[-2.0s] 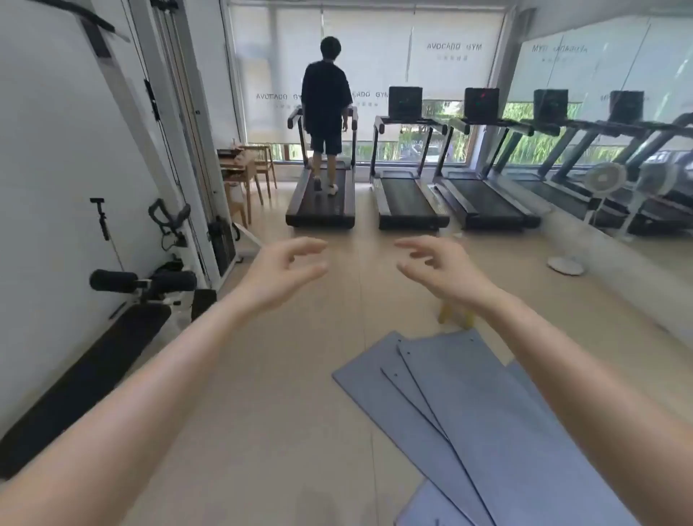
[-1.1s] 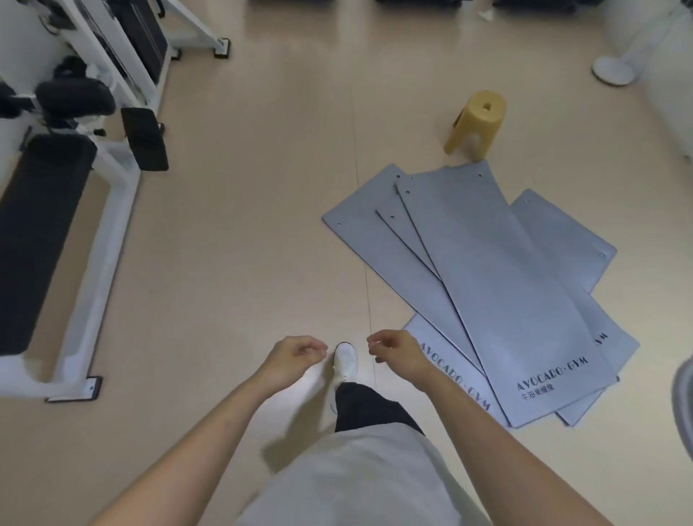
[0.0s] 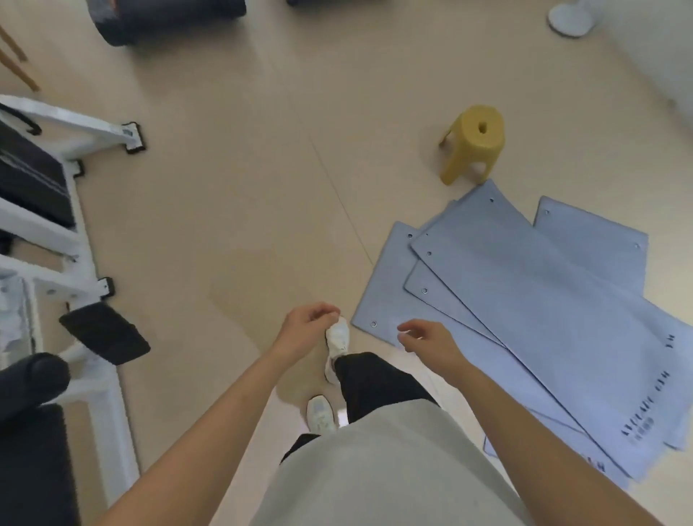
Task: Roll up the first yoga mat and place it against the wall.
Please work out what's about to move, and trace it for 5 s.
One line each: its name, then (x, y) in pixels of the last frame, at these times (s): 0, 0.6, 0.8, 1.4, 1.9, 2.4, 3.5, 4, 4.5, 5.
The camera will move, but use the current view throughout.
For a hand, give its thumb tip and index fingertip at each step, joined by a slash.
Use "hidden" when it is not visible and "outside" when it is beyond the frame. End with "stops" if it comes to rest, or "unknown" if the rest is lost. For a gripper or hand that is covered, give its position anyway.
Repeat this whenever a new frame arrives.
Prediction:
blue-gray yoga mat with black underside: (558, 317) (558, 317) (558, 317) (558, 317) (558, 317) (558, 317) (494, 290) (540, 312) (565, 309) (554, 311)
left hand: (335, 319)/(340, 317) (386, 137)/(389, 140) (412, 114)/(414, 120) (531, 49)/(528, 57) (579, 72)/(574, 78) (552, 147)/(545, 149) (507, 205)/(505, 206) (521, 205)/(542, 218) (545, 193)/(579, 201) (572, 206)/(573, 208)
right hand: (400, 336)/(397, 331) (416, 165)/(415, 167) (440, 143)/(440, 143) (516, 101)/(516, 103) (552, 111)/(548, 121) (531, 156)/(528, 165) (471, 217)/(467, 219) (532, 226)/(522, 229) (562, 190)/(550, 197) (557, 203)/(561, 213)

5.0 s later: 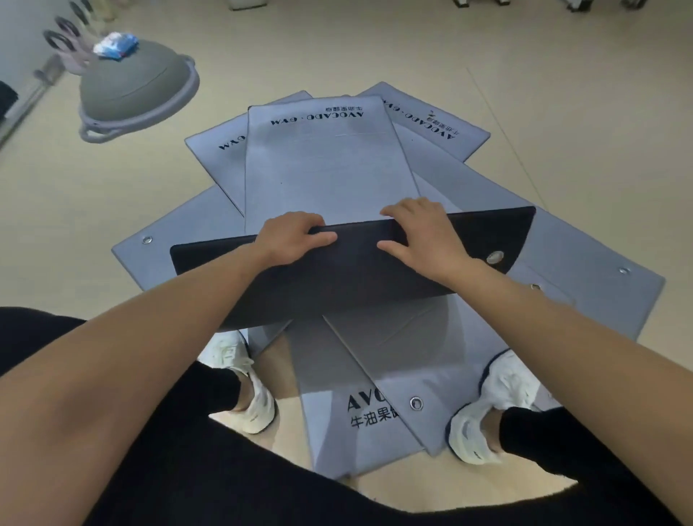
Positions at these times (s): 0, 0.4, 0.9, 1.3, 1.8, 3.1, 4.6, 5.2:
blue-gray yoga mat with black underside: (341, 206) (340, 227) (345, 258) (345, 266) (344, 269) (341, 247) (354, 283) (356, 268)
left hand: (334, 232)/(317, 241) (345, 245)/(330, 261) (362, 327)/(350, 288) (357, 336)/(338, 314) (351, 337)/(335, 327) (345, 296)/(332, 259) (354, 313)/(345, 288) (349, 308)/(342, 276)
right hand: (379, 243)/(385, 218) (376, 309)/(378, 243) (375, 327)/(369, 290) (380, 330)/(387, 301) (376, 323)/(392, 311) (365, 283)/(371, 260) (376, 320)/(384, 298) (377, 307)/(382, 272)

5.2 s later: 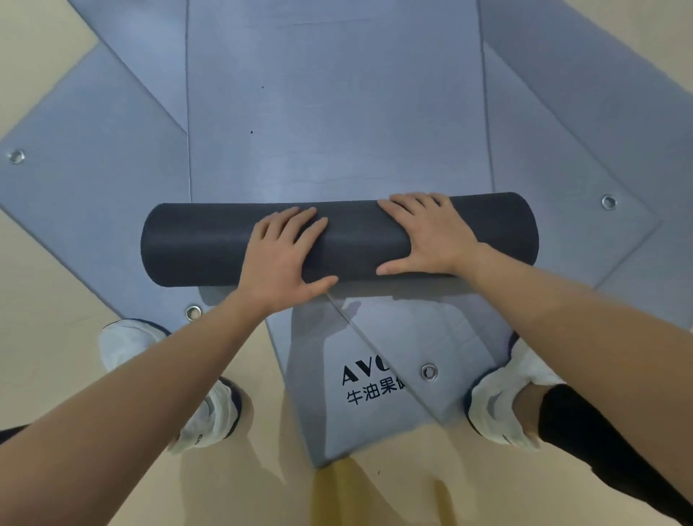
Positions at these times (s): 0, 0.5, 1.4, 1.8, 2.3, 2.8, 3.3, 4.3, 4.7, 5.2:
blue-gray yoga mat with black underside: (344, 184) (342, 135) (342, 182) (347, 261) (344, 249) (343, 221) (346, 173) (347, 140) (343, 173) (344, 172)
left hand: (334, 274)/(319, 219) (335, 208)/(315, 157) (335, 264)/(315, 210) (338, 336)/(324, 281) (352, 351)/(336, 282) (351, 264)/(339, 210) (342, 253)/(323, 182) (349, 183)/(324, 126) (353, 226)/(328, 168) (353, 230)/(327, 167)
right hand: (377, 269)/(384, 203) (371, 227)/(385, 152) (377, 259)/(387, 205) (383, 332)/(384, 288) (383, 266)/(389, 236) (387, 303)/(399, 233) (385, 191)/(395, 139) (386, 190)/(396, 114) (441, 162)/(470, 128) (494, 185)/(525, 145)

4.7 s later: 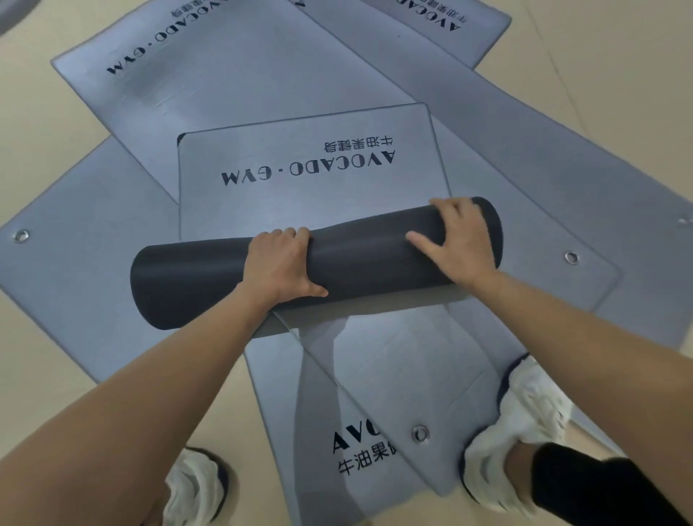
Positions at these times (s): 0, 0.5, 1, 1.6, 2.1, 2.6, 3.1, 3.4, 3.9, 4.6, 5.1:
blue-gray yoga mat with black underside: (323, 244) (323, 244) (332, 335) (333, 315) (330, 271) (329, 229) (323, 209) (298, 241) (294, 240) (323, 209) (340, 203)
left hand: (334, 292)/(309, 239) (334, 296)/(309, 240) (340, 376)/(329, 305) (358, 361)/(348, 283) (343, 292)/(334, 253) (359, 254)/(351, 202) (368, 253)/(365, 216) (368, 315)/(370, 266) (390, 290)/(361, 246) (451, 372)/(393, 285) (414, 326)/(385, 250)
right hand: (409, 233)/(433, 202) (458, 250)/(482, 215) (464, 309)/(479, 292) (436, 315)/(452, 278) (394, 272)/(399, 225) (454, 244)/(493, 211) (439, 215)/(472, 180) (417, 281)/(426, 291) (427, 337)/(440, 294) (440, 313)/(449, 271) (443, 277)/(439, 257)

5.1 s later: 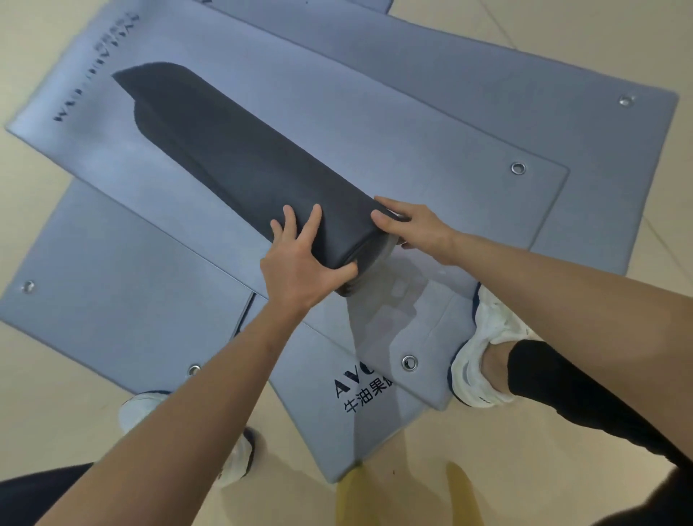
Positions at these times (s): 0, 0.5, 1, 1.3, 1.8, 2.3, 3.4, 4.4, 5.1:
blue-gray yoga mat with black underside: (260, 174) (211, 146) (112, 201) (13, 163) outside hidden hidden hidden hidden
left hand: (355, 263)/(316, 204) (199, 133)/(165, 103) outside outside outside unknown
right hand: (371, 214)/(372, 199) (319, 167)/(297, 100) (106, 121)/outside outside outside unknown

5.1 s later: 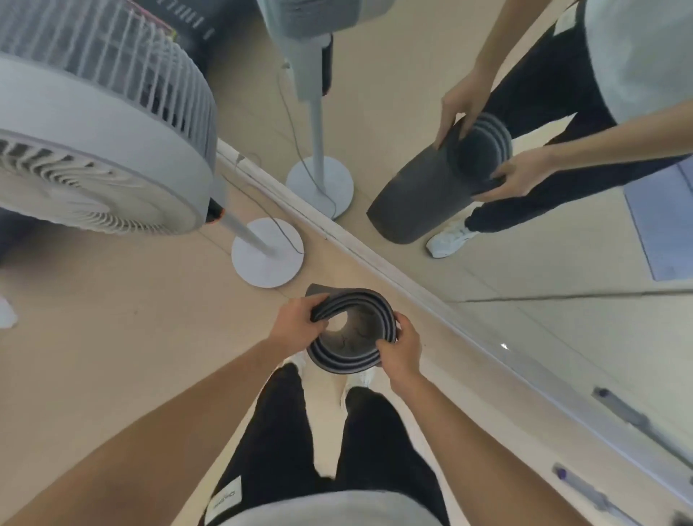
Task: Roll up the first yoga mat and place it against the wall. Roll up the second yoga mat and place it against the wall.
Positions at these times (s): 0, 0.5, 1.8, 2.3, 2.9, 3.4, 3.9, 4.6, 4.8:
blue-gray yoga mat with black underside: (350, 330) (345, 268) (336, 261) (336, 261) hidden hidden hidden hidden hidden
left hand: (323, 323)/(333, 297) (328, 242)/(336, 228) (349, 398)/(356, 391) outside outside outside outside outside outside
right hand: (380, 347)/(383, 315) (364, 283)/(377, 262) (404, 420)/(404, 397) outside outside outside outside outside outside

